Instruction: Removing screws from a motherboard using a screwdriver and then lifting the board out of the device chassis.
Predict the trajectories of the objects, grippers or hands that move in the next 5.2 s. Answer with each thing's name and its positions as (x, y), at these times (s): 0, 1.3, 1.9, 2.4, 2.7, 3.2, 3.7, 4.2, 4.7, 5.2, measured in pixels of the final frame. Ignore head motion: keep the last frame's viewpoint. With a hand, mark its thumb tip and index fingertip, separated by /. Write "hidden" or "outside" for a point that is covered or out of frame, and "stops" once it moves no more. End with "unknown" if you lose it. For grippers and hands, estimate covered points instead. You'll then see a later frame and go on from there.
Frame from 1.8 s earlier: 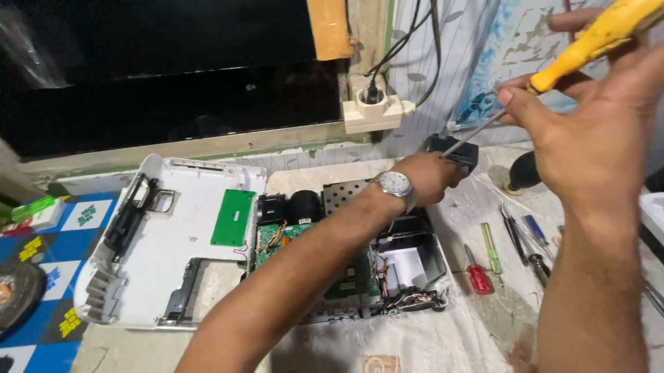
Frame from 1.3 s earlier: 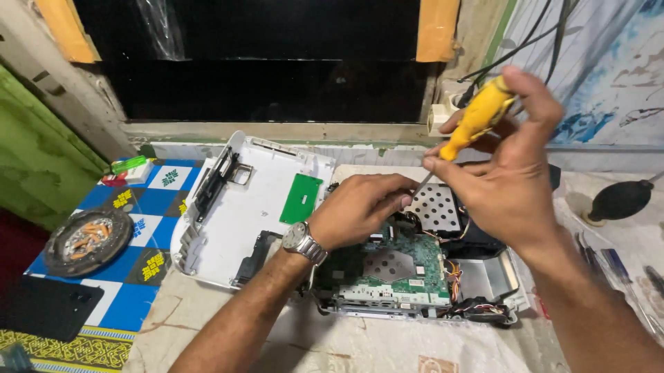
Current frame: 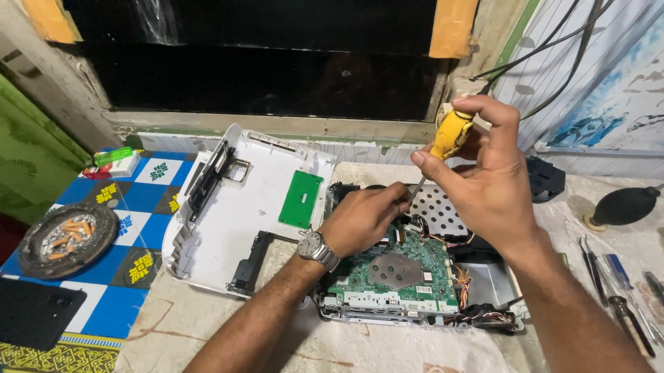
yellow-handled screwdriver: (442, 148) (434, 156) (434, 154) (431, 154) (430, 153) (431, 157) (427, 155) (448, 144) (575, 111) (655, 92)
left hand: (404, 207)/(408, 199) (415, 199)/(431, 183) (420, 203)/(407, 197) (409, 211)/(403, 207) (409, 214)/(407, 210) (410, 213)/(410, 210) (414, 223)/(401, 212) (396, 222)/(399, 216) (397, 219)/(394, 217) (385, 221)/(392, 216)
right hand: (418, 159)/(459, 109) (459, 127)/(430, 107) (408, 182)/(428, 142) (405, 189)/(408, 176) (408, 185)/(401, 173) (417, 185)/(427, 163) (407, 188)/(408, 177) (432, 176)/(427, 153) (534, 143)/(535, 117) (599, 131)/(603, 111)

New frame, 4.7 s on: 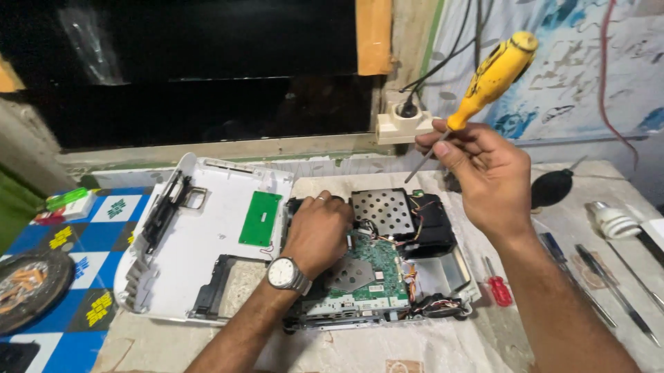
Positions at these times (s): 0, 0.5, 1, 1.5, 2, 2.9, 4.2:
yellow-handled screwdriver: (464, 113) (516, 92) (497, 98) (494, 96) (566, 100) (505, 164) (407, 284)
left hand: (349, 226)/(347, 224) (338, 229)/(344, 223) (345, 230)/(350, 215) (349, 210)/(344, 211) (469, 210)/(480, 200) (438, 253)/(437, 234) (385, 310)/(384, 304)
right hand: (438, 144)/(436, 122) (482, 128)/(484, 111) (470, 133)/(469, 119) (468, 132)/(468, 118) (531, 137)/(553, 115) (482, 193)/(487, 137) (397, 316)/(401, 281)

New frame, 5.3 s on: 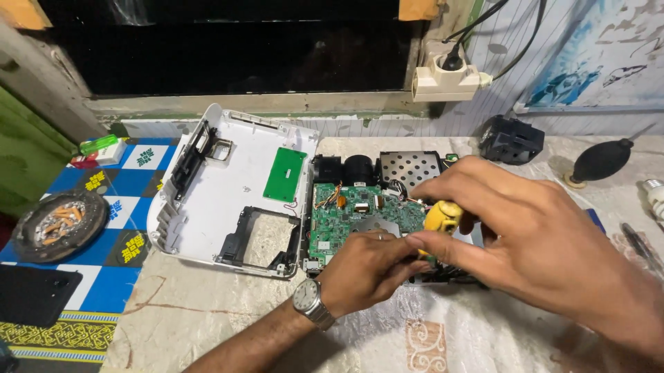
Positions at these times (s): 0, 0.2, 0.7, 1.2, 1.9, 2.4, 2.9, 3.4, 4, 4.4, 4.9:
yellow-handled screwdriver: (435, 230) (440, 228) (427, 246) (439, 236) (449, 245) (445, 251) (443, 256) (447, 249) (466, 222) (457, 247) (455, 254)
left hand: (427, 267)/(418, 255) (433, 262)/(424, 254) (430, 273)/(407, 266) (409, 270)/(406, 255) (418, 278)/(416, 270) (415, 276)/(410, 271) (415, 277)/(408, 273) (414, 274)/(404, 270) (387, 280)/(413, 263) (390, 288)/(412, 269) (391, 284)/(410, 264)
right hand: (420, 243)/(418, 196) (417, 248)/(415, 187) (414, 271)/(420, 256) (431, 259)/(417, 246) (438, 269)/(424, 249) (435, 272)/(423, 253) (422, 278)/(422, 258) (422, 271)/(423, 253) (444, 256)/(443, 210) (441, 272)/(437, 239) (438, 274)/(429, 259)

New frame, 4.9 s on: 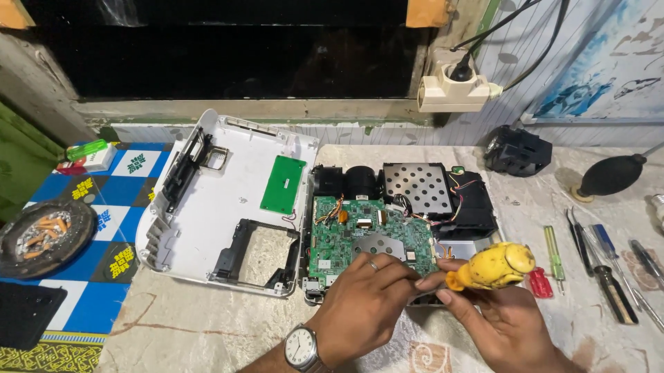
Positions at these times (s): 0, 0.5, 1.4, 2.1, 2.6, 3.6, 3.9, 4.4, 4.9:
yellow-handled screwdriver: (464, 277) (467, 292) (466, 271) (535, 196) (519, 199) (551, 174) (422, 201) (336, 202) (334, 205)
open projector chassis with green motherboard: (402, 231) (402, 231) (402, 231) (402, 231) (405, 233) (409, 206) (400, 206) stops
left hand: (395, 307)/(416, 287) (402, 302)/(416, 289) (390, 309)/(416, 286) (335, 222)/(330, 205) (324, 205)/(305, 190) (332, 181)/(321, 158) (363, 234)/(376, 225) (344, 255)/(343, 243) (338, 253)/(340, 240)
right hand: (446, 297)/(436, 281) (435, 307)/(439, 279) (448, 296)/(431, 271) (531, 218)/(524, 218) (511, 215)/(512, 218) (526, 194)/(539, 180) (431, 170)/(403, 164) (328, 205)/(343, 163) (325, 219)/(342, 185)

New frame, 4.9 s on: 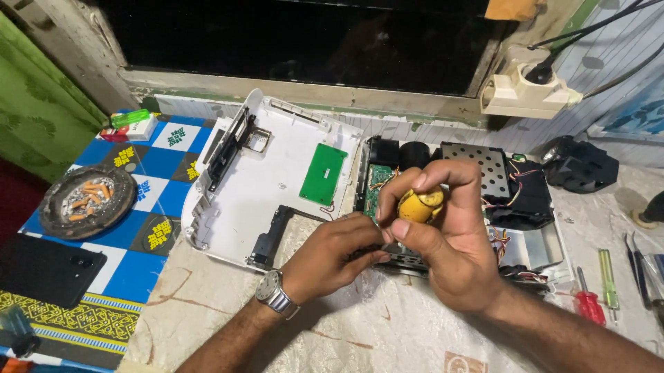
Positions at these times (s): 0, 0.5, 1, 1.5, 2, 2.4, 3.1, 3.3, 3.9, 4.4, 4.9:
yellow-handled screwdriver: (412, 211) (406, 210) (401, 230) (388, 232) (409, 215) (400, 217) (387, 217) (386, 212) (401, 222) (411, 222) (408, 225)
left hand: (388, 256)/(390, 242) (389, 257)/(394, 240) (390, 263)/(387, 250) (390, 253)/(396, 250) (406, 253)/(397, 218) (390, 247)/(369, 250) (385, 253)/(368, 244) (391, 256)/(374, 248) (387, 253)/(378, 247) (384, 252)/(385, 248) (385, 255)/(381, 252)
right hand: (400, 225)/(425, 191) (380, 218)/(399, 186) (396, 252)/(420, 247) (397, 232)/(365, 207) (406, 229)/(400, 169) (381, 244)/(382, 219) (376, 245)/(376, 214) (391, 240)/(377, 219) (386, 247)/(379, 228) stops

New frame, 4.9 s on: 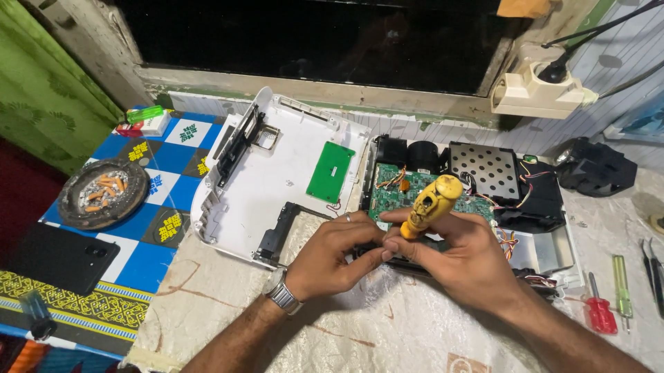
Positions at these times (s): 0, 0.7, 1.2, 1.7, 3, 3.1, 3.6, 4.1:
yellow-handled screwdriver: (415, 223) (412, 233) (412, 231) (412, 229) (399, 219) (401, 220) (409, 211) (458, 190)
left hand: (391, 252)/(388, 249) (388, 255)/(393, 244) (390, 255)/(391, 245) (392, 253)/(393, 245) (391, 249)/(377, 243) (392, 249)/(374, 244) (387, 248)/(381, 242) (381, 270)/(374, 262)
right hand: (394, 247)/(386, 226) (389, 255)/(381, 228) (391, 254)/(382, 229) (389, 251)/(382, 227) (385, 247)/(380, 201) (388, 249)/(388, 199) (401, 238)/(391, 189) (443, 225)/(433, 176)

